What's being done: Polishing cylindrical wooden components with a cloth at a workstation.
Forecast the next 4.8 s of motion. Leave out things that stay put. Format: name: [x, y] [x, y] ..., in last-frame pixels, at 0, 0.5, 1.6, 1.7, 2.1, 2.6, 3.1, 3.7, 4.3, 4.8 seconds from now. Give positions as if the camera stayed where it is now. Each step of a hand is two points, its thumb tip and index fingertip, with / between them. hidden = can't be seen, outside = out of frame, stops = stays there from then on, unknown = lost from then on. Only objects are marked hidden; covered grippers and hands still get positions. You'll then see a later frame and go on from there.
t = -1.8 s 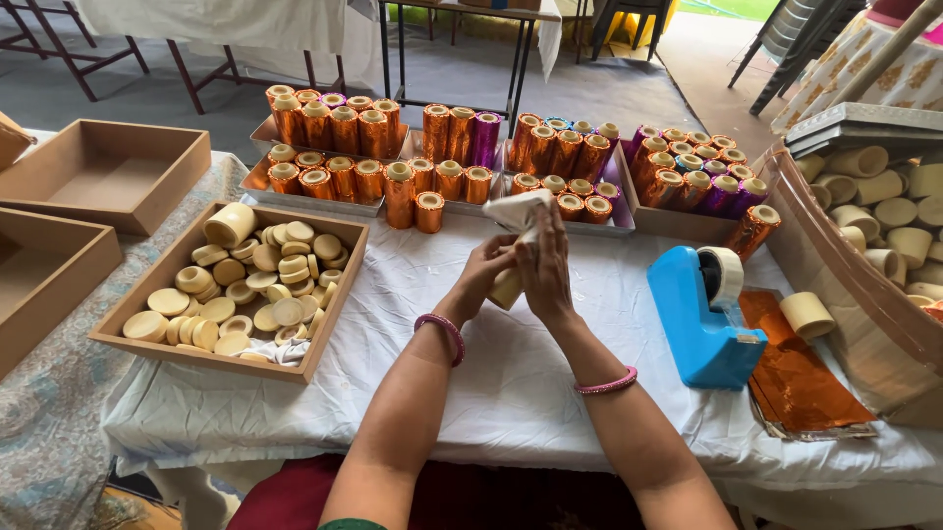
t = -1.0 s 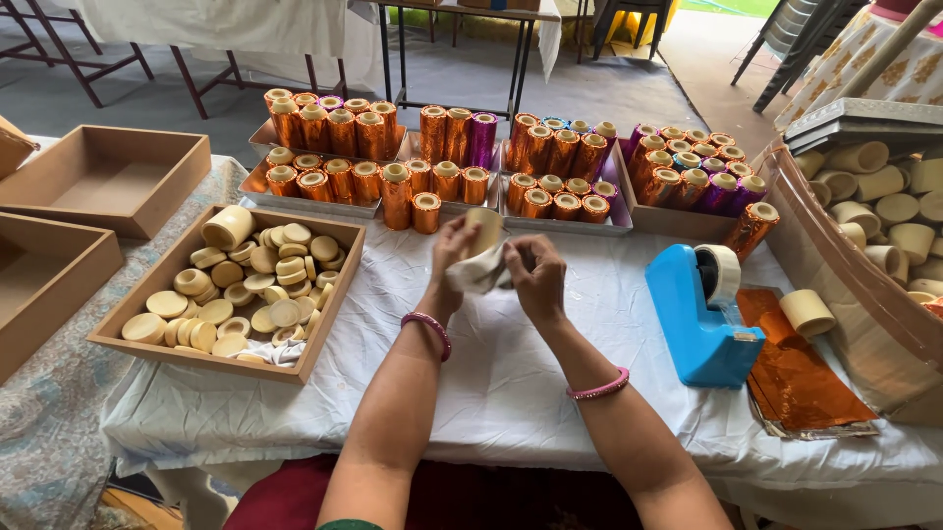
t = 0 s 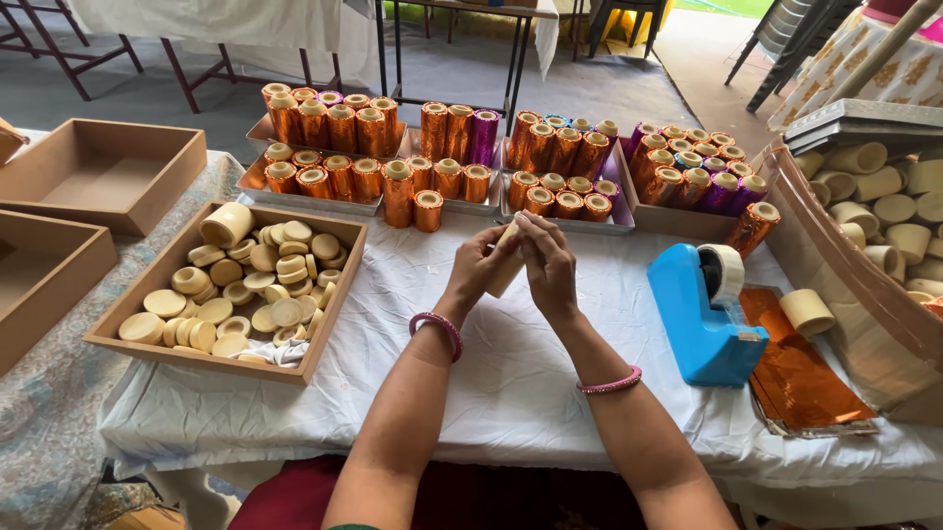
pale wooden cylinder: [507, 261] [483, 234] [489, 236] [485, 235] [480, 234] [468, 235] [495, 243] [482, 235] [500, 244] [477, 237]
white polishing cloth: [523, 228] [519, 230] [511, 243] [504, 238] [499, 235] [500, 234] [513, 225] [508, 232] [514, 231] [515, 240]
left hand: [517, 237]/[515, 227] [507, 248]/[492, 213] [498, 249]/[495, 215] [495, 244]/[493, 215] [490, 246]/[482, 213] [486, 242]/[479, 214] [497, 253]/[499, 224] [496, 245]/[490, 214] [497, 250]/[501, 220] [491, 248]/[479, 213]
right hand: [521, 238]/[517, 218] [505, 255]/[498, 237] [520, 243]/[515, 225] [506, 256]/[496, 243] [499, 254]/[498, 225] [493, 257]/[474, 246] [511, 248]/[501, 230] [504, 254]/[495, 236] [519, 249]/[510, 224] [497, 262]/[485, 264]

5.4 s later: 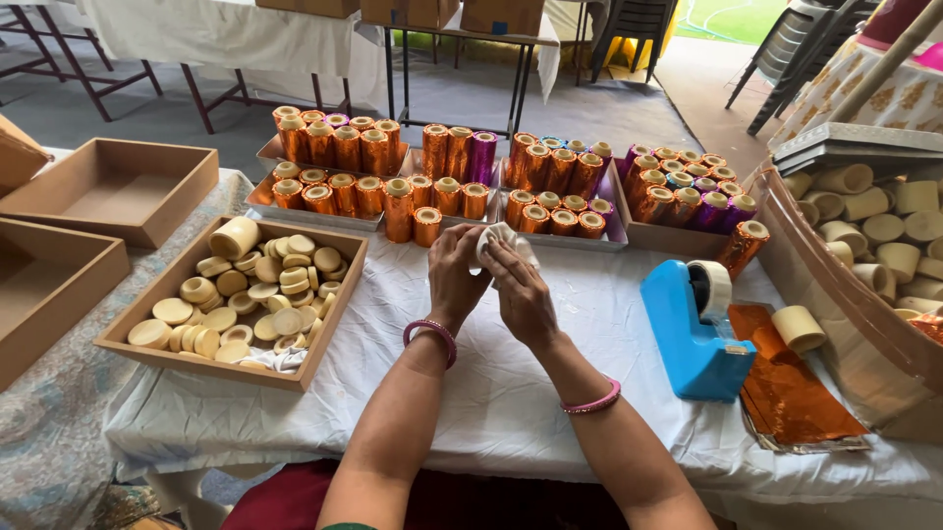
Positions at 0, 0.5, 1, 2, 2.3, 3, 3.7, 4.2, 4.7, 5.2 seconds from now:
pale wooden cylinder: [477, 247] [476, 233] [471, 242] [479, 245] [462, 240] [480, 251] [475, 246] [519, 257] [507, 250] [510, 255]
white polishing cloth: [504, 244] [504, 238] [496, 254] [518, 267] [511, 252] [508, 268] [495, 247] [540, 240] [530, 247] [518, 235]
left hand: [494, 261]/[486, 229] [498, 246]/[475, 219] [470, 225]/[467, 228] [483, 238]/[454, 224] [458, 227]/[441, 228] [490, 239]/[464, 226] [486, 236]/[476, 221] [534, 266]/[517, 245] [521, 270]/[505, 230] [519, 268]/[513, 244]
right hand: [499, 270]/[489, 249] [507, 264]/[494, 246] [502, 261]/[483, 243] [514, 256]/[522, 238] [512, 266]/[502, 254] [485, 279]/[511, 237] [489, 257]/[489, 237] [546, 236]/[534, 244] [530, 239]/[513, 242] [510, 259]/[519, 216]

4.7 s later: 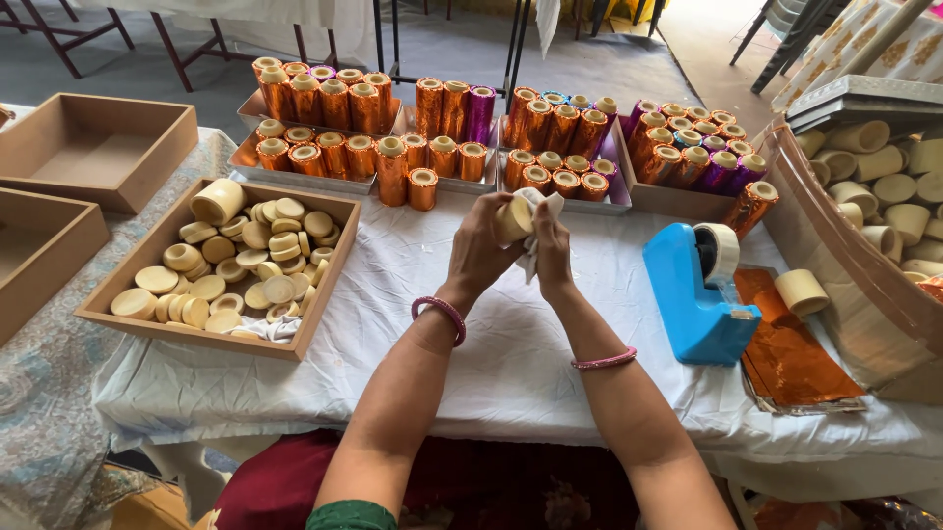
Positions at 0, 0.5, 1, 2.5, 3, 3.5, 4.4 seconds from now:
pale wooden cylinder: [514, 219] [518, 224] [489, 200] [513, 246] [496, 216] [488, 204] [505, 237]
white polishing cloth: [538, 215] [527, 203] [509, 220] [526, 212] [492, 231] [495, 222] [529, 202]
left hand: [529, 240]/[513, 197] [526, 238]/[521, 212] [495, 197]/[484, 172] [507, 213]/[522, 212] [472, 209]/[485, 201] [464, 204]/[474, 193] [495, 215]/[508, 215]
right hand: [539, 207]/[520, 210] [518, 228]/[528, 182] [515, 236]/[519, 196] [523, 229]/[516, 215] [489, 245]/[475, 229] [488, 248]/[466, 230] [533, 230]/[527, 198]

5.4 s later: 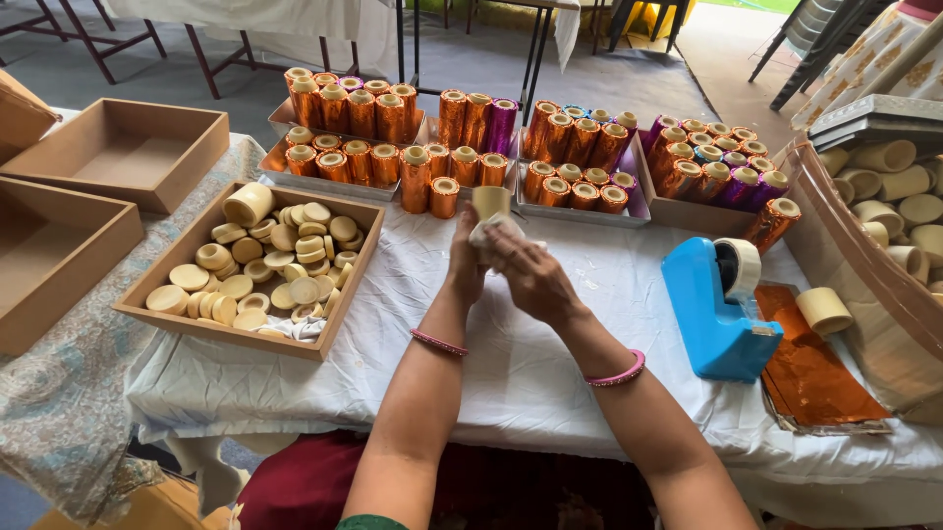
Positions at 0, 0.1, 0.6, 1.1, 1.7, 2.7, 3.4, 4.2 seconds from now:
pale wooden cylinder: [491, 215] [504, 239] [497, 219] [487, 217] [490, 217] [502, 239] [499, 229] [473, 221]
white polishing cloth: [501, 236] [521, 214] [504, 243] [501, 243] [502, 243] [528, 227] [516, 235] [481, 256]
left hand: [464, 205]/[495, 207] [490, 211]/[511, 217] [468, 208]/[501, 215] [465, 211]/[483, 205] [468, 210]/[488, 202] [494, 216]/[508, 212] [486, 215]/[499, 212] [454, 210]/[474, 209]
right hand: [495, 266]/[478, 248] [521, 244]/[505, 219] [499, 269]/[481, 259] [497, 267]/[479, 256] [502, 262]/[486, 250] [528, 247]/[513, 231] [517, 251]/[494, 236] [500, 276]/[475, 269]

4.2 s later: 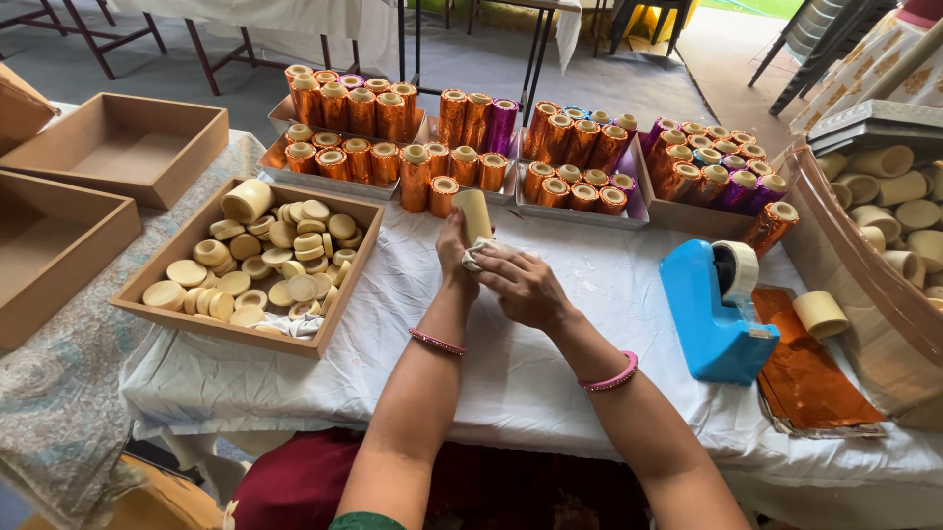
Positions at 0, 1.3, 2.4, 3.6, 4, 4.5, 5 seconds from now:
pale wooden cylinder: [474, 221] [472, 219] [502, 242] [500, 219] stops
white polishing cloth: [482, 256] [493, 244] [525, 218] [515, 230] [514, 229] [518, 226] [525, 226]
left hand: [455, 209]/[475, 209] [450, 207]/[478, 210] [489, 215]/[505, 213] [509, 232]/[499, 196] [510, 237]/[504, 200] stops
right hand: [501, 275]/[475, 268] [483, 270]/[465, 256] [526, 239]/[522, 204] [518, 249]/[505, 233] [521, 249]/[507, 232] [521, 248]/[511, 226] [532, 242]/[521, 217]

